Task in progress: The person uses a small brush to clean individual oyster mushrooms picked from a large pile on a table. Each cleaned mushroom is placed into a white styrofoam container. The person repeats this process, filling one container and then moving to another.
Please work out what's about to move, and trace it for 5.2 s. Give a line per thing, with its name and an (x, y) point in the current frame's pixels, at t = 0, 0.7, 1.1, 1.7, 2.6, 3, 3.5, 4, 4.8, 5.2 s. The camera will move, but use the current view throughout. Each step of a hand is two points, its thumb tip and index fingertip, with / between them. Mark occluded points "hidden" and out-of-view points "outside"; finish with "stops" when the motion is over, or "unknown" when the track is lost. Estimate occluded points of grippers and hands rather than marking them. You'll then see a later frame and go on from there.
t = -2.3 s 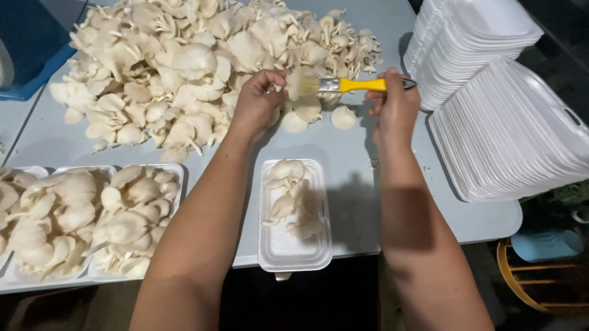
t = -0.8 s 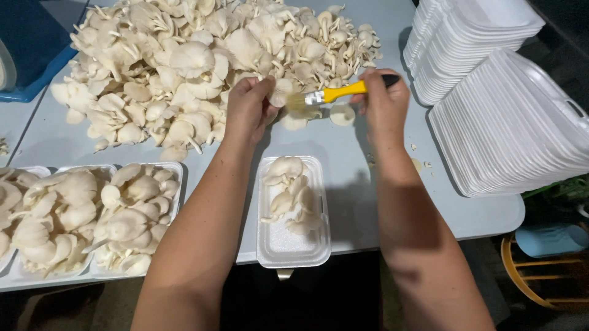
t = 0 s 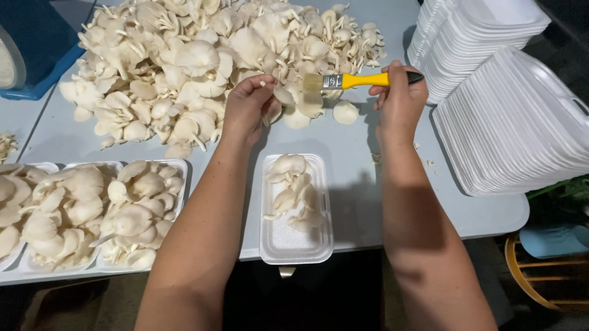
yellow-handled brush: (359, 81) (360, 80) (356, 82) (360, 80) (361, 81) (362, 80) (379, 75) (385, 70) (382, 74) (376, 80)
broad-capped oyster mushroom: (279, 97) (290, 153) (293, 183) (288, 184) stops
left hand: (272, 85)/(274, 80) (275, 154)/(278, 149) (288, 212)/(284, 203) (261, 141)/(266, 124) (259, 93)/(270, 92) (280, 74)/(285, 74) (254, 87)/(257, 80) (267, 63)/(273, 53) (311, 85)/(317, 72) (284, 101)/(289, 89)
right hand: (396, 64)/(386, 71) (393, 64)/(388, 70) (389, 65)/(380, 71) (393, 64)/(387, 70) (394, 62)/(386, 71) (395, 61)/(385, 71) (415, 61)/(405, 67) (425, 59)/(410, 66) (416, 59)/(407, 67) (407, 63)/(399, 73)

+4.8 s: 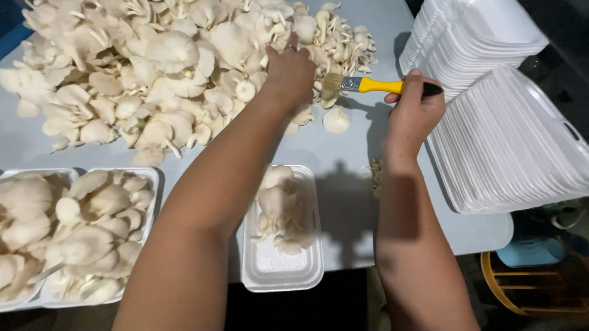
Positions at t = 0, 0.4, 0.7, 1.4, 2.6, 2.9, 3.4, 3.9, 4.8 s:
yellow-handled brush: (379, 85) (371, 91) (370, 91) (372, 90) (350, 113) (352, 112) (351, 117) (351, 114) (347, 112)
left hand: (299, 89)/(306, 75) (269, 105)/(275, 92) (255, 119)/(262, 96) (244, 88)/(241, 75) (257, 122)/(268, 99) (285, 227)/(291, 222) (244, 292)/(250, 247) (256, 267)/(238, 249) (254, 271)/(236, 258)
right hand: (417, 73)/(405, 80) (405, 75)/(396, 85) (407, 76)/(396, 87) (410, 76)/(400, 83) (384, 87)/(379, 99) (388, 89)/(382, 95) (381, 95)/(374, 104) (385, 93)/(379, 101) (376, 90)/(371, 103)

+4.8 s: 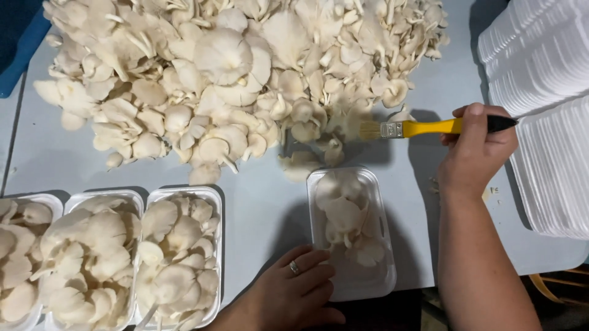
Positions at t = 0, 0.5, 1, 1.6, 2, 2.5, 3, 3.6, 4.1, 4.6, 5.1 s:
yellow-handled brush: (433, 127) (430, 127) (431, 126) (429, 127) (424, 88) (420, 114) (431, 110) (429, 108) (421, 108) stops
small oyster mushroom: (332, 150) (332, 150) (332, 150) (332, 150) (336, 140) (341, 127) (335, 127) (348, 122) (347, 121) (340, 120) (342, 120)
left hand: (347, 316)/(321, 293) (345, 305)/(319, 288) (342, 316)/(321, 297) (370, 296)/(359, 286) (339, 123)/(336, 123) (328, 131)/(331, 115) (325, 120)/(332, 110) (333, 118)/(346, 112) (332, 123)/(344, 113) (333, 113)/(331, 115) (332, 107)/(325, 111)
right hand: (477, 107)/(464, 118) (475, 105)/(460, 116) (477, 105)/(463, 116) (492, 113)/(474, 117) (476, 75)/(458, 83) (469, 93)/(445, 103) (491, 89)/(465, 99) (488, 86)/(459, 95) (479, 85)/(455, 96) stops

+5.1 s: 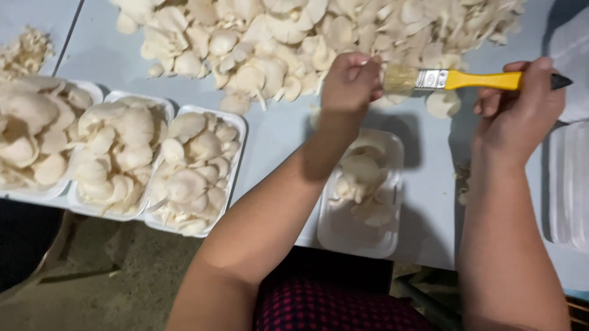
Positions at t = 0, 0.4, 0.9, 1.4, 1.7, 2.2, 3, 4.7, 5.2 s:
yellow-handled brush: (473, 80) (469, 76) (472, 73) (499, 68) (496, 70) (491, 73) (482, 72) (479, 77) (484, 78)
small oyster mushroom: (384, 78) (377, 74) (381, 71) (407, 87) (388, 195) (351, 210) (343, 210) stops
foam tray full of mushrooms: (196, 171) (196, 171) (196, 171) (196, 171) (196, 171) (196, 171) (196, 171) outside hidden
left hand: (378, 58)/(369, 63) (373, 58)/(365, 60) (369, 71)/(370, 51) (407, 92)/(418, 86) (390, 216)/(391, 220) (353, 246)/(353, 237) (156, 232)/(163, 234) (3, 112)/(6, 91) unknown
right hand: (546, 64)/(512, 73) (548, 62)/(510, 68) (550, 59)/(511, 66) (574, 57)/(537, 66) (567, 60)/(536, 68) (557, 59)/(528, 68) (527, 72)/(516, 68) (539, 63)/(519, 71) (543, 64)/(524, 72)

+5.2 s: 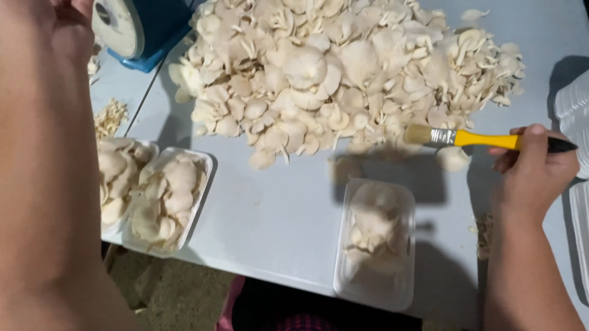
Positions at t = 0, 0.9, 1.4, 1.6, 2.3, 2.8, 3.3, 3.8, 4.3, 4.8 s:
yellow-handled brush: (484, 140) (483, 149) (475, 146) (475, 146) (466, 144) (465, 143) (466, 150) (460, 150) (455, 147) (462, 144)
foam tray full of mushrooms: hidden hidden hidden hidden hidden hidden hidden outside outside (119, 35)
right hand: (536, 129)/(520, 135) (538, 145)/(520, 146) (532, 137)/(508, 142) (528, 135)/(516, 140) (514, 131)/(497, 138) (511, 129)/(496, 138) (512, 136)/(496, 142) (501, 137)/(486, 143) (498, 134)/(481, 143) (506, 128)/(488, 136)

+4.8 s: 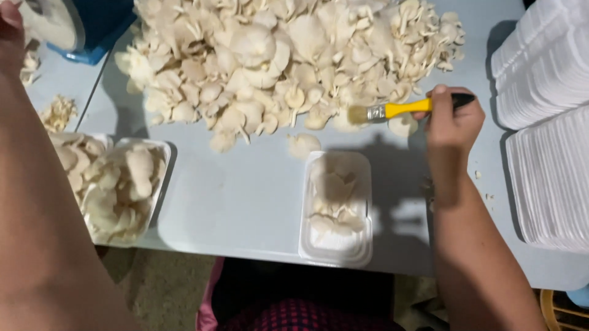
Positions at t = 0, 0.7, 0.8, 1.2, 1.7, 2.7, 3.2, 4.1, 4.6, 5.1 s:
yellow-handled brush: (407, 108) (422, 105) (421, 106) (414, 109) (411, 109) (408, 112) (413, 112) (419, 107) (411, 108) (406, 111)
foam tray full of mushrooms: (58, 27) (177, 171) (198, 193) (199, 215) (196, 212) (187, 212) stops
round oyster mushroom: (303, 145) (303, 145) (303, 145) (303, 145) (303, 145) (303, 145) (303, 145) (326, 109) (336, 109) (339, 114)
left hand: (17, 12)/(30, 1) (146, 233)/(157, 200) (163, 251)/(167, 220) (175, 264)/(181, 235) (167, 255)/(174, 240) (145, 251)/(147, 252) (143, 273)/(119, 261) (315, 108)/(319, 98) (332, 107)/(337, 91) (335, 97)/(332, 102)
right hand: (442, 87)/(429, 97) (464, 90)/(452, 99) (463, 90)/(451, 99) (451, 91)/(440, 101) (449, 91)/(437, 101) (445, 92)/(437, 103) (453, 92)/(442, 102) (462, 88)/(450, 98) (461, 88)/(444, 98) (458, 89)/(437, 98)

